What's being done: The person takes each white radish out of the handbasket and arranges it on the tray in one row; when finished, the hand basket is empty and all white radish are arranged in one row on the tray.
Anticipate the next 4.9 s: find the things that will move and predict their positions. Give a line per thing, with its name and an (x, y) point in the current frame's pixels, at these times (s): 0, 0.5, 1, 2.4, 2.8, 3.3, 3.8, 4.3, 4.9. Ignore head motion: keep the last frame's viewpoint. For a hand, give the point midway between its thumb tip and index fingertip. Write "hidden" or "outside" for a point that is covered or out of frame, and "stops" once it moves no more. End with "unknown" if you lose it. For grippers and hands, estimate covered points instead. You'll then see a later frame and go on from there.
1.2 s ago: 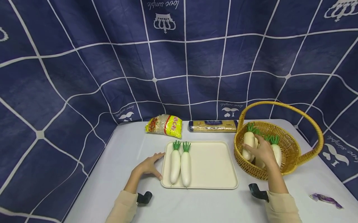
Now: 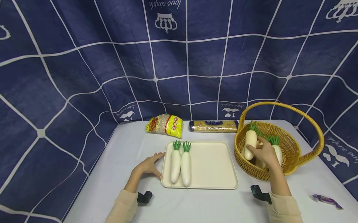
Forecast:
cream-white radish with green top: (251, 143) (251, 142) (248, 142) (242, 150) (237, 150) (231, 150) (225, 152) (220, 153) (216, 155)
right hand: (254, 142) (254, 140) (252, 141) (245, 149) (240, 150) (233, 150) (227, 150) (221, 152) (216, 154)

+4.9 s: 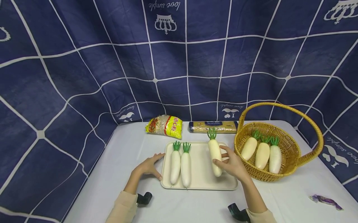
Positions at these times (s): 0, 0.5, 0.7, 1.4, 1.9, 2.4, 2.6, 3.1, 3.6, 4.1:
cream-white radish with green top: (215, 156) (213, 159) (211, 159) (209, 162) (208, 163) (207, 165) (206, 165) (204, 166) stops
right hand: (215, 155) (213, 157) (212, 159) (209, 161) (209, 163) (207, 164) (206, 164) (204, 165) (203, 165) (201, 165)

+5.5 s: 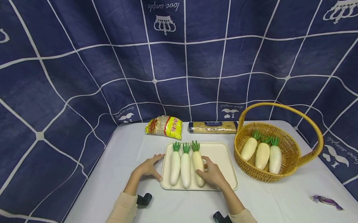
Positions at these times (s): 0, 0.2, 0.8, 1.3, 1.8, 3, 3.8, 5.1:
right hand: (197, 167) (197, 166) (198, 165) (198, 165) (198, 165) (200, 164) (233, 138) (249, 142)

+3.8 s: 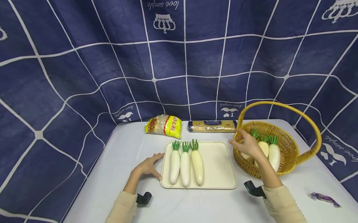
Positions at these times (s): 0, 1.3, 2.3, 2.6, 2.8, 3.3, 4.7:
cream-white radish with green top: (248, 150) (248, 150) (248, 147) (248, 147) (248, 147) (249, 145) (252, 137)
right hand: (232, 136) (248, 140) (246, 141) (244, 142) (243, 142) (245, 139) (254, 127)

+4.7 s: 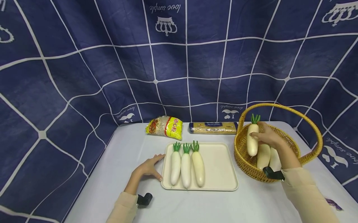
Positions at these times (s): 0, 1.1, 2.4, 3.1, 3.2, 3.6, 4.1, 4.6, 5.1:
cream-white radish with green top: (253, 138) (250, 146) (240, 153) (232, 155) (231, 155) (223, 157) (218, 158) (217, 161) (216, 162)
right hand: (255, 129) (253, 135) (242, 142) (233, 144) (232, 144) (223, 146) (217, 149) (216, 151) (214, 152)

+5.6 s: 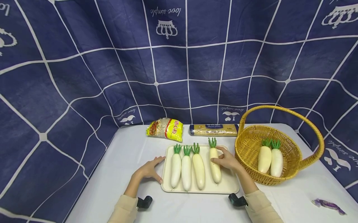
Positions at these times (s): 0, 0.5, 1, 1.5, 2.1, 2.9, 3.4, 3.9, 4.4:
cream-white radish with green top: (215, 164) (212, 163) (206, 163) stops
right hand: (213, 155) (212, 156) (211, 158) (209, 159) (220, 150) (255, 134) (259, 133) (263, 140) (261, 144)

